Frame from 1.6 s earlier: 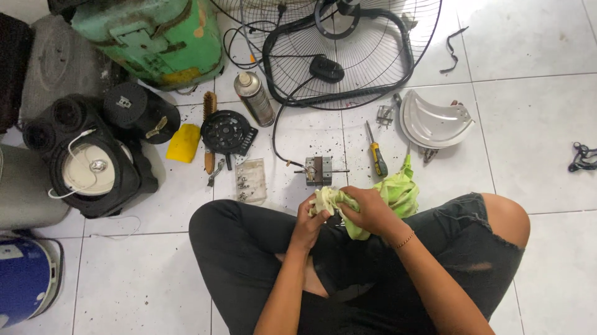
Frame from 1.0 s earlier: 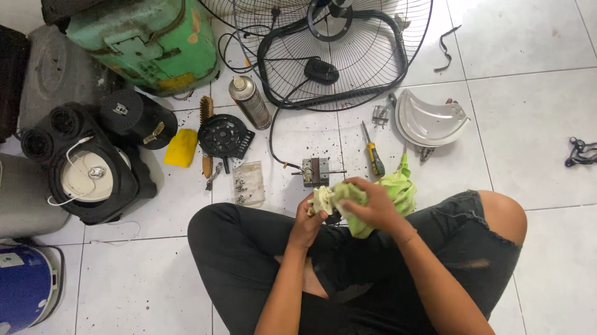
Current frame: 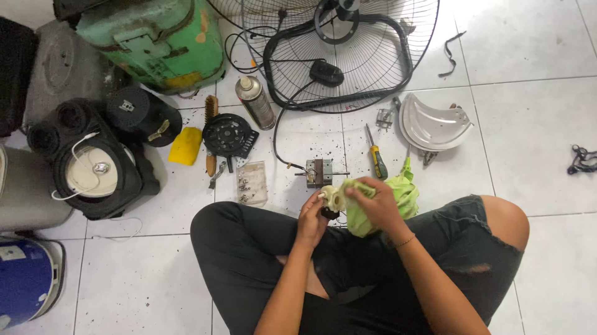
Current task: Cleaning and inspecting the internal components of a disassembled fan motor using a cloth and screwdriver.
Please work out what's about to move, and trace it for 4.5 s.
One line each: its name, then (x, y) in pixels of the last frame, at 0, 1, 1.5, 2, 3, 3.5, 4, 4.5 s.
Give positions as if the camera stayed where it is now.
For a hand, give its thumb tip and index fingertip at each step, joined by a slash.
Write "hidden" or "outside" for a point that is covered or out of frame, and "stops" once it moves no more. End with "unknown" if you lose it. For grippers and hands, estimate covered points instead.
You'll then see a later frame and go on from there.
light green cloth: (392, 197) (376, 197) (386, 197) stops
cream plastic gearbox housing with wires: (332, 199) (320, 195) (323, 197) (327, 198) (333, 205) (328, 203) stops
left hand: (321, 197)/(328, 187) (307, 193)/(320, 181) (320, 196)/(329, 186) (330, 204)/(331, 191) (329, 207)/(337, 192) (323, 200)/(329, 192) (320, 196)/(331, 189) (317, 196)/(331, 193)
right hand: (349, 192)/(348, 189) (365, 181)/(363, 172) (334, 207)/(335, 198) (346, 186)/(347, 180) (349, 191)/(348, 179) (340, 190)/(342, 185) (338, 196)/(341, 190) (331, 205)/(337, 193)

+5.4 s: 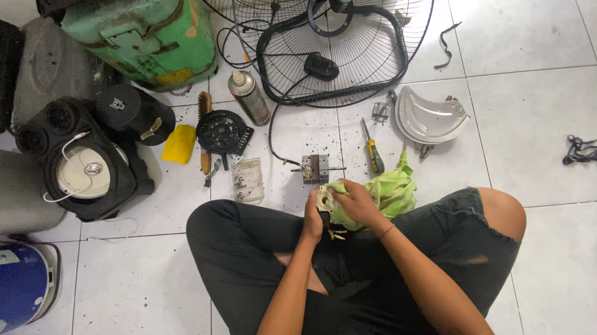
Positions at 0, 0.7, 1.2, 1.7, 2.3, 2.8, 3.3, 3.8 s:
right hand: (332, 189)/(335, 190) (327, 209)/(328, 193) (338, 189)/(338, 182) (327, 202)/(332, 189) (333, 202)/(339, 198) (333, 198)/(337, 198) stops

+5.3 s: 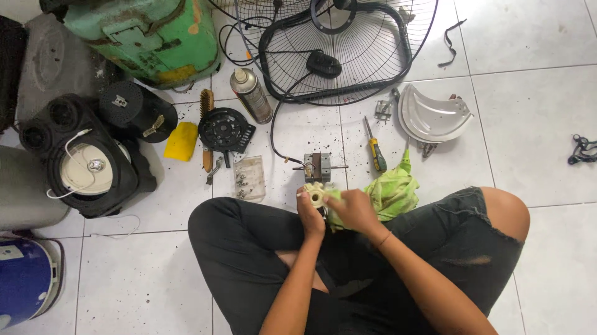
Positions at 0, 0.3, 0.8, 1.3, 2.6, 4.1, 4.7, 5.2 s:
cream plastic gearbox housing with wires: (315, 195) (316, 195) (314, 195) (317, 198) (321, 199) (321, 201) (324, 203) (327, 203)
left hand: (303, 193)/(312, 187) (303, 195)/(311, 185) (298, 191)/(319, 191) (301, 192)/(319, 190) (309, 194)/(322, 186) (306, 195)/(322, 189) (310, 194)/(327, 192) (314, 193)/(330, 190)
right hand: (326, 197)/(337, 205) (327, 198)/(325, 206) (358, 175)/(356, 184) (333, 193)/(334, 192) (334, 194)/(334, 191) (343, 192)/(338, 196) (337, 204)/(340, 201) (342, 207)/(343, 201)

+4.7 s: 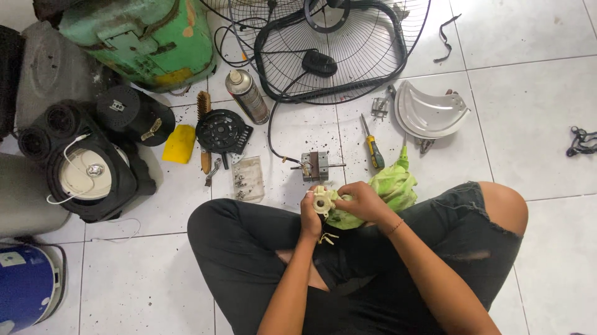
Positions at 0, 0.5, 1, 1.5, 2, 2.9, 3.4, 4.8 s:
left hand: (308, 193)/(325, 190) (313, 191)/(328, 189) (313, 191)/(330, 189) (309, 194)/(323, 187) (307, 195)/(324, 190) (316, 189)/(326, 182) (319, 190)/(319, 174) (315, 187)/(322, 174)
right hand: (335, 202)/(339, 199) (340, 205)/(341, 199) (343, 201)/(343, 198) (337, 199)/(340, 199) (346, 192)/(344, 197) (347, 194)/(340, 186) (336, 190)/(336, 187) (337, 197)/(335, 192)

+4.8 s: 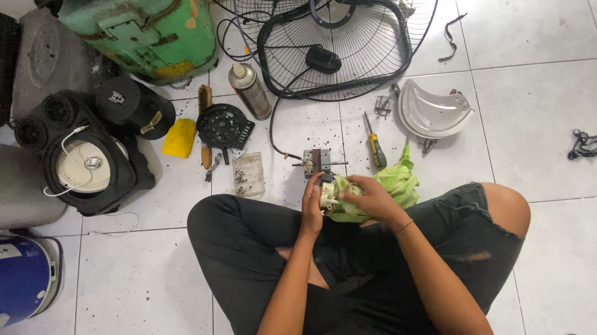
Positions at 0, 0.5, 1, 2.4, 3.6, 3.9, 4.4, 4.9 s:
right hand: (339, 198)/(336, 192) (329, 196)/(330, 184) (329, 196)/(328, 195) (328, 192)/(329, 187) (347, 179)/(356, 181) (336, 188)/(334, 180) (330, 197)/(341, 174) (337, 196)/(339, 182)

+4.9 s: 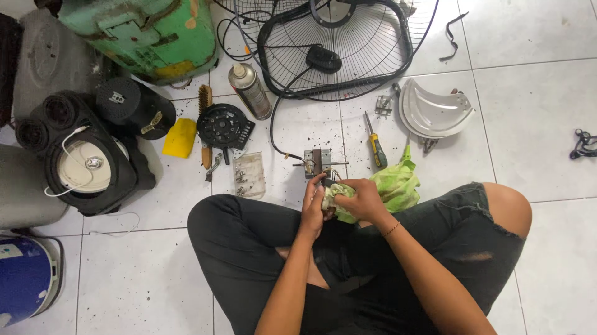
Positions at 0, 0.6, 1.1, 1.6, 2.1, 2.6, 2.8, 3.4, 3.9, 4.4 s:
right hand: (337, 197)/(339, 182) (339, 195)/(338, 184) (336, 196)/(342, 180) (337, 192)/(340, 183) (331, 197)/(338, 188) (337, 196)/(340, 193) (344, 184)/(347, 181) (339, 192)/(347, 184) (333, 195)/(339, 181) (327, 194)/(336, 186)

